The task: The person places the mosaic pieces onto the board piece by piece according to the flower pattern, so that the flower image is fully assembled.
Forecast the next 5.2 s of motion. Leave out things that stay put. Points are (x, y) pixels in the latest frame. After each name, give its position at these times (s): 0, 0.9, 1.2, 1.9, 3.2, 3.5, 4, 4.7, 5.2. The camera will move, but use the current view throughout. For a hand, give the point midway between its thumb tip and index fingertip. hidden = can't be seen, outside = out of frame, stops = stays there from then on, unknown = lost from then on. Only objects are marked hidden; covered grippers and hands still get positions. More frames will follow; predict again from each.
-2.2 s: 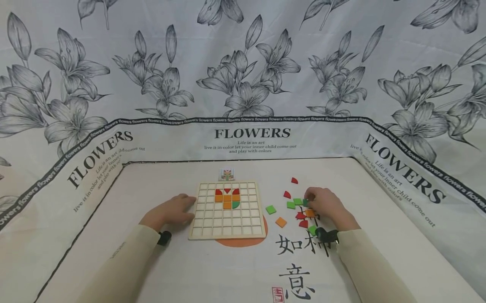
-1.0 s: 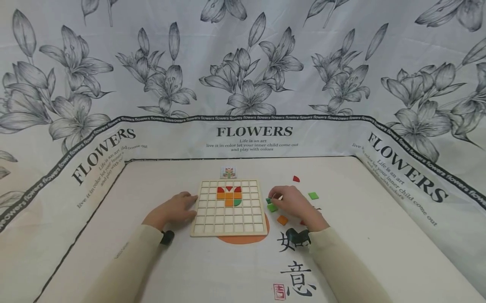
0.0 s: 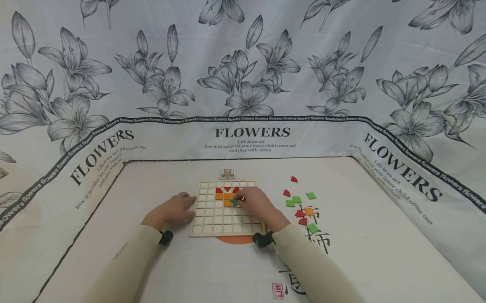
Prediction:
dark green quarter-circle tile: (234, 202) (219, 201) (218, 202) (216, 202) hidden (219, 202) stops
right hand: (242, 202) (229, 200) (227, 201) (224, 203) (227, 203) (230, 200) (242, 198) (261, 198) (275, 203)

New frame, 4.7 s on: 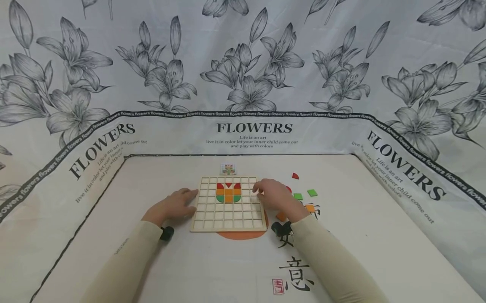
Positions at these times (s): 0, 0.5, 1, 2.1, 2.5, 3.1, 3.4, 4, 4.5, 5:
light green square tile: (271, 204) (271, 204) (272, 204) (271, 201) (266, 201) (257, 201) (253, 202) (247, 205) stops
right hand: (263, 194) (276, 200) (279, 204) (278, 203) (272, 202) (263, 202) (259, 203) (254, 206) stops

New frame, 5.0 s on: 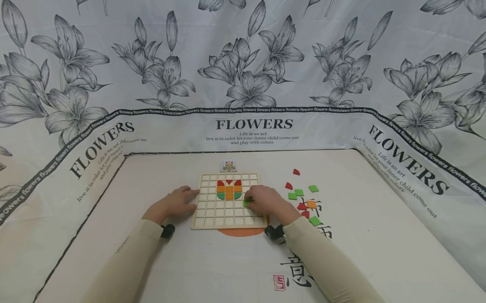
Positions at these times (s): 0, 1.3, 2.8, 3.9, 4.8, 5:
red quarter-circle tile: (289, 186) hidden (287, 181) (266, 186) (242, 199) (239, 201)
right hand: (253, 203) (283, 185) (293, 184) (270, 186) (249, 197) (247, 197)

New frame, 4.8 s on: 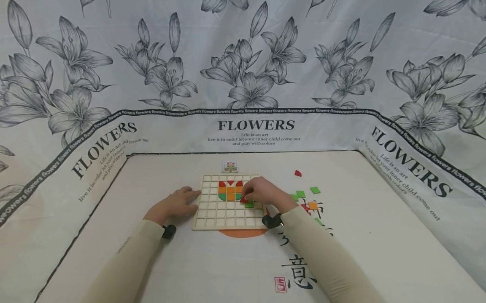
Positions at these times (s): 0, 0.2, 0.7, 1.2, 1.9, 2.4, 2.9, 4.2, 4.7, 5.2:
light green square tile: (295, 197) (295, 197) (295, 197) (295, 197) (295, 197) (295, 197) hidden (294, 196) (289, 195) (272, 195)
right hand: (251, 197) (248, 198) (245, 201) (245, 203) (248, 203) (256, 202) (274, 197) (298, 197) (294, 196) (277, 195)

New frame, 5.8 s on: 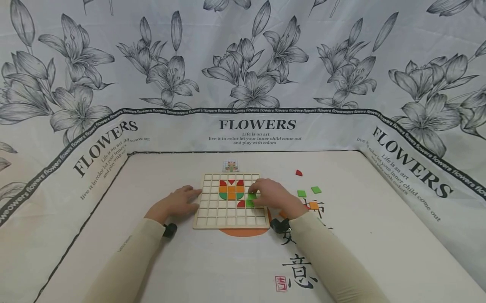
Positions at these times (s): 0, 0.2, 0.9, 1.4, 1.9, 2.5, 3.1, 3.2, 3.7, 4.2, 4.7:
light green square tile: (251, 197) (247, 199) (234, 203) stops
right hand: (258, 198) (254, 199) (240, 203) (238, 203) (237, 204) (248, 202) (274, 197) (279, 197) (298, 201) (310, 209) (309, 209)

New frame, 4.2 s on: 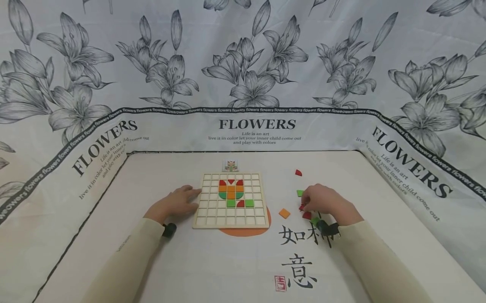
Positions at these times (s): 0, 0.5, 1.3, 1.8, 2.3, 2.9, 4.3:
red quarter-circle tile: (302, 207) (302, 206) (304, 202) (297, 198) (277, 201) (260, 199) (236, 199)
right hand: (310, 208) (309, 209) (309, 206) (301, 202) (282, 202) (266, 200) (239, 202)

